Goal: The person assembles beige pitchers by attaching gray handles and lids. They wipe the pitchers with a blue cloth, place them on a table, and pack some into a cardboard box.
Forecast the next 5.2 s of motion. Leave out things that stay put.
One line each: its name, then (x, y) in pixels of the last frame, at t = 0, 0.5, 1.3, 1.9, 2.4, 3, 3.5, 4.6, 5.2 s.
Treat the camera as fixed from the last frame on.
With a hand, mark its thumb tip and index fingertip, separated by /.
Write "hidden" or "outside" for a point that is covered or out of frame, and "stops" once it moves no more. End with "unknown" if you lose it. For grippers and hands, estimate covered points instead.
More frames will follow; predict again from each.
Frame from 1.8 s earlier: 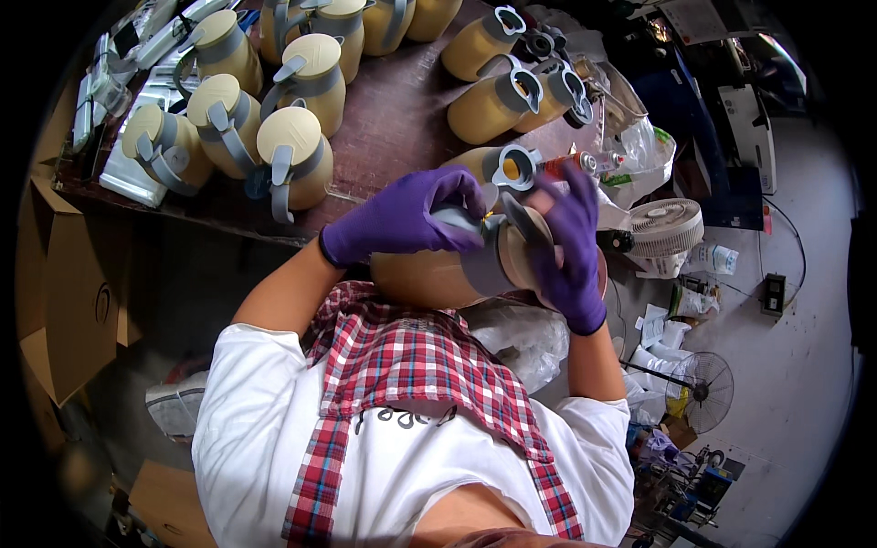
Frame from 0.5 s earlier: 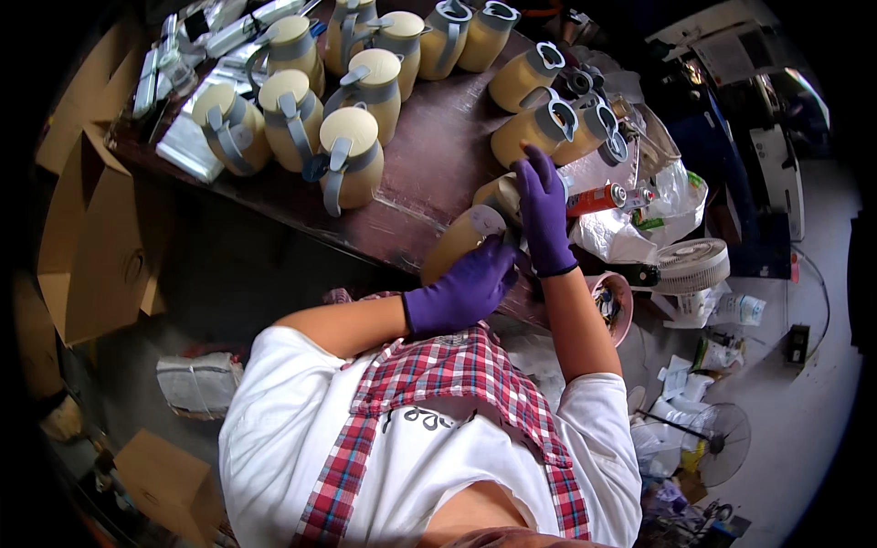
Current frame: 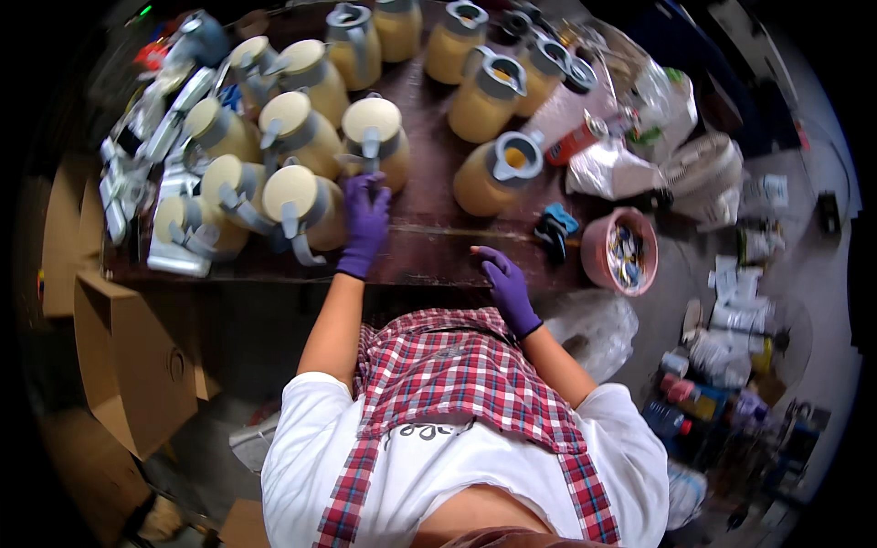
beige pitcher with gray handle: (375, 145) (357, 135) stops
beige pitcher with gray handle: (495, 177) (502, 178) (487, 199) (464, 189) (464, 189) (450, 185) (413, 188) (558, 279) (517, 300)
round beige lid with gray lever: (371, 121) (331, 96) stops
round beige lid with gray lever: hidden hidden hidden hidden hidden hidden hidden (641, 273) (612, 284)
round tag with gold string: hidden hidden (652, 240) (511, 244) (483, 207) (406, 184) hidden (573, 261) (539, 257)
left hand: (380, 192)/(376, 177) (517, 156)/(506, 116) (514, 200)/(524, 200) (464, 257)/(472, 256) (455, 225)/(455, 198) (404, 187)/(414, 173) (398, 263)/(388, 239) (573, 261)/(555, 232) (530, 251)/(517, 234)
right hand: (486, 265)/(475, 252) (503, 308)/(494, 297) (650, 249)/(652, 238) (520, 245)/(508, 243) (496, 208)/(490, 192) (475, 217)/(471, 182) (551, 332)/(552, 323) (643, 274)/(642, 249) (617, 267)/(583, 242)

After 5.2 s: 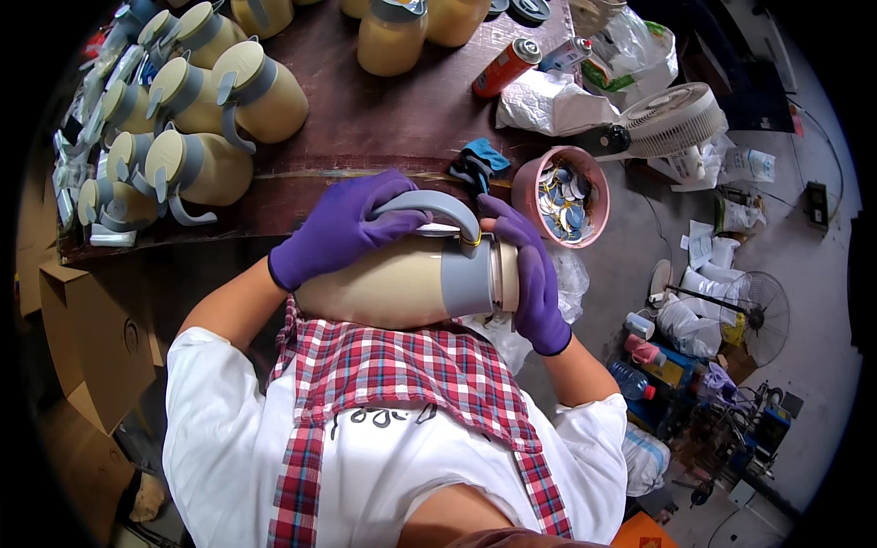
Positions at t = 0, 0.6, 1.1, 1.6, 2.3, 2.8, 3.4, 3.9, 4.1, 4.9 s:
beige pitcher with gray handle: (404, 278) (407, 285) (405, 260) (339, 156) (259, 155) stops
beige pitcher with gray handle: (391, 36) (391, 36) (391, 36) (391, 36) (383, 122) (372, 134) stops
round beige lid with gray lever: (507, 274) (491, 310) (496, 271) (362, 110) (231, 143) stops
round tag with gold string: (436, 230) (450, 226) (430, 207) (330, 168) hidden hidden hidden hidden hidden hidden
round tag with gold string: hidden hidden hidden hidden hidden hidden (586, 188) (572, 201) (529, 202) (367, 178)
left hand: (421, 225)/(414, 203) (457, 203)/(461, 197) (429, 195)/(426, 177) (310, 196)/(292, 175) (335, 252)/(338, 238) (339, 161)/(323, 129) (384, 232)/(387, 202) (414, 259)/(431, 237) (422, 239)/(446, 226) (312, 158)/(322, 152)
right hand: (525, 250)/(490, 216) (506, 306)/(480, 240) (528, 240)/(494, 196) (420, 74)/(418, 56) (420, 123)/(403, 113) (561, 171)/(562, 160) (598, 184)/(592, 182) (579, 202)/(582, 189) (537, 199)/(536, 183) (377, 184)/(377, 175)

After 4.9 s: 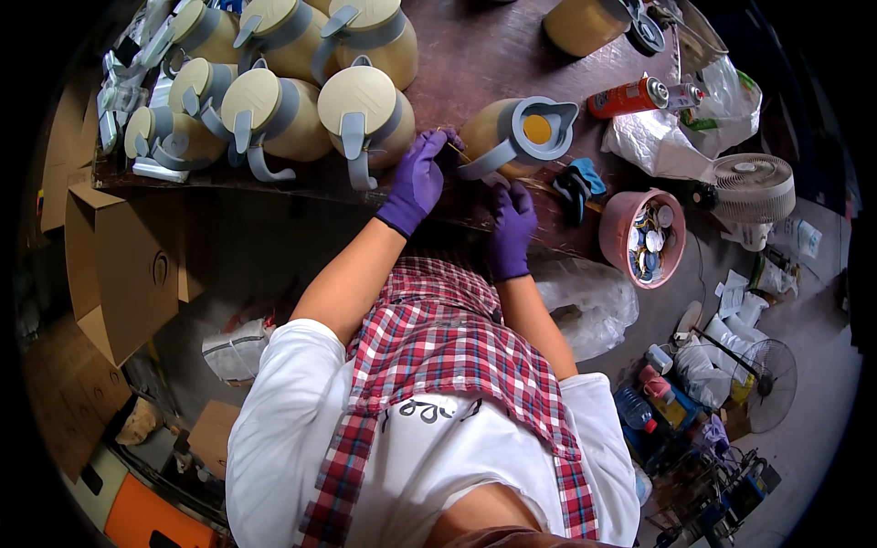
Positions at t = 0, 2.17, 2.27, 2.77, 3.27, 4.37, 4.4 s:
beige pitcher with gray handle: (514, 138) (514, 138) (514, 138) (461, 121) (452, 131) (493, 150) (496, 158)
round beige lid with gray lever: hidden hidden hidden hidden (529, 180) (464, 119) (464, 129)
round tag with gold string: (496, 182) (400, 136) (400, 136) (400, 136) hidden hidden hidden
left hand: (435, 142)/(448, 138) (290, 82)/(306, 69) (307, 107)/(314, 83) (390, 128)/(370, 104) (419, 147)/(407, 122) (440, 158)/(435, 148) (442, 158)/(439, 147)
right hand: (501, 190)/(501, 179) (542, 309)/(543, 303) (519, 296)/(515, 300) (502, 310)/(512, 302) (556, 203)/(570, 145) (462, 143)/(427, 79) (467, 159)/(428, 96)

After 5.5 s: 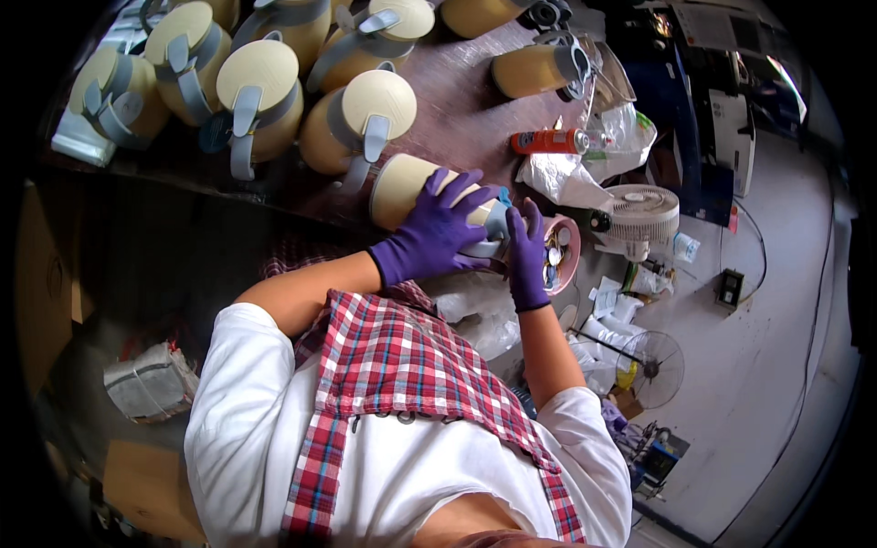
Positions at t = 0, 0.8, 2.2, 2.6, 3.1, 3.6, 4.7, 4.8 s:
beige pitcher with gray handle: (436, 205) (495, 328) (530, 304) (534, 302) (567, 331) (566, 338) (526, 124) (453, 96)
round beige lid with gray lever: (507, 230) hidden (613, 285) (633, 306) (660, 363) (648, 368) (582, 131) (526, 97)
round tag with gold string: hidden hidden hidden (552, 267) (587, 311) (591, 321) hidden hidden
left hand: (481, 258)/(474, 229) (524, 303)/(534, 280) (579, 305)/(582, 268) (544, 260)/(554, 244) (583, 297)/(580, 284) (590, 320)/(597, 297) (507, 187)/(504, 164) (467, 159)/(462, 138)
right hand: (514, 212)/(527, 199) (561, 375)/(568, 354) (609, 254)/(595, 235) (609, 276)/(596, 269) (632, 354)/(633, 318) (616, 346)/(626, 319) (589, 162)/(580, 145) (542, 122)/(541, 104)

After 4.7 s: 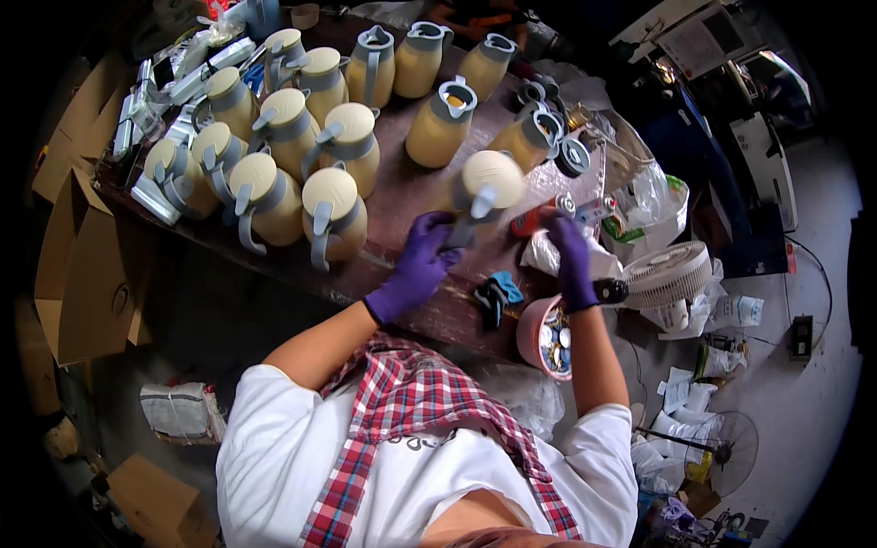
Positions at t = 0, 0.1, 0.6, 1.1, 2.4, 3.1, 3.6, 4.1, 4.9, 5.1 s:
beige pitcher with gray handle: (476, 196) (417, 186) (406, 167) (384, 162) stops
beige pitcher with gray handle: (440, 125) (440, 125) (463, 170) (428, 273) (433, 254) (435, 250) (434, 245) (429, 248) (376, 225) (375, 237)
round beige lid with gray lever: (492, 179) (449, 168) (414, 144) (389, 133) stops
round tag with gold string: hidden hidden hidden hidden (410, 314) (409, 273) (409, 272) (375, 226) (364, 259) (364, 259)
left hand: (460, 257)/(457, 236) (431, 238)/(425, 221) (409, 217)/(393, 206) (409, 275)/(415, 241) (377, 292)/(388, 293) (384, 240)/(401, 245) (407, 272)/(418, 257) (365, 239)/(386, 228) (326, 252)/(333, 231) (344, 279)/(342, 267)
right hand: (558, 221)/(549, 207) (508, 195)/(507, 178) (471, 168)/(470, 151) (487, 305)/(490, 290) (415, 311)/(414, 305) (428, 274)/(435, 269) (416, 264)/(421, 251) (418, 269)/(420, 243) (466, 368)/(468, 362) (449, 391)/(454, 391)

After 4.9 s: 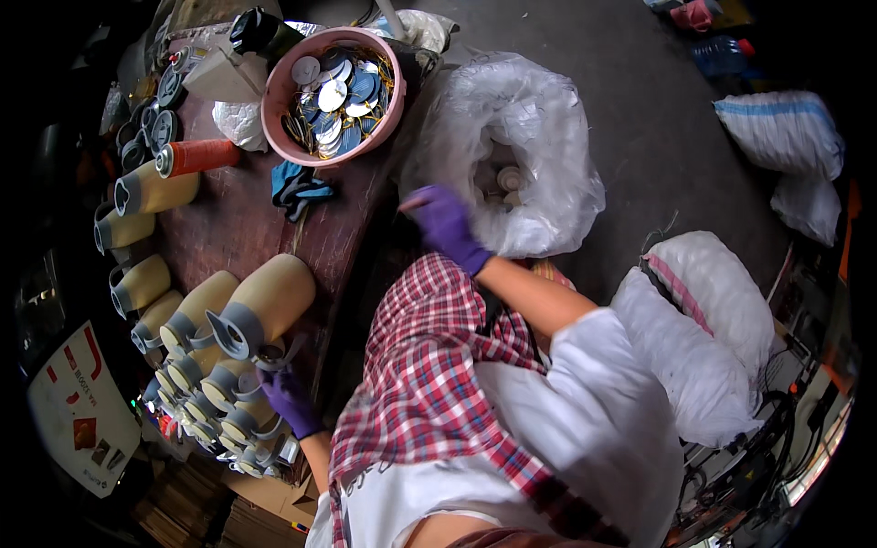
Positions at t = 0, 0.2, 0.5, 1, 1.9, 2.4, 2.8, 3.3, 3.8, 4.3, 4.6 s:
beige pitcher with gray handle: (265, 304) (269, 316) (271, 316) (291, 347) (315, 327) (309, 344) (287, 350) (307, 342) (294, 345) (301, 348) (298, 353)
round beige lid with gray lever: hidden hidden hidden (266, 272) (293, 236) (291, 261) (236, 290) (281, 273) (253, 296) (239, 309) (234, 311)
round tag with gold string: (270, 356) (270, 356) (270, 356) hidden hidden hidden hidden hidden hidden (279, 322) (287, 332)
blue and black cloth: (299, 189) (299, 189) (299, 189) (299, 189) (299, 189) (299, 189) (299, 189) (299, 189) (285, 189) (243, 319) (251, 321)
left hand: (288, 364)/(271, 355) (304, 357)/(300, 347) (292, 362)/(280, 356) (277, 379)/(257, 356) (274, 332)/(268, 315) (270, 340)/(255, 326) (253, 343)/(252, 330) (299, 329)/(285, 312) (293, 325)/(286, 318) (269, 340)/(284, 333) (267, 342)/(282, 337)
right hand: (418, 215)/(409, 213) (492, 184)/(495, 176) (501, 186)/(505, 181) (317, 279)/(277, 256) (251, 236)/(241, 228) (243, 237)/(202, 237) (234, 281)/(199, 281) (268, 276)/(258, 275) (297, 190)/(287, 183) (285, 302)/(263, 306) (297, 302)/(272, 313)

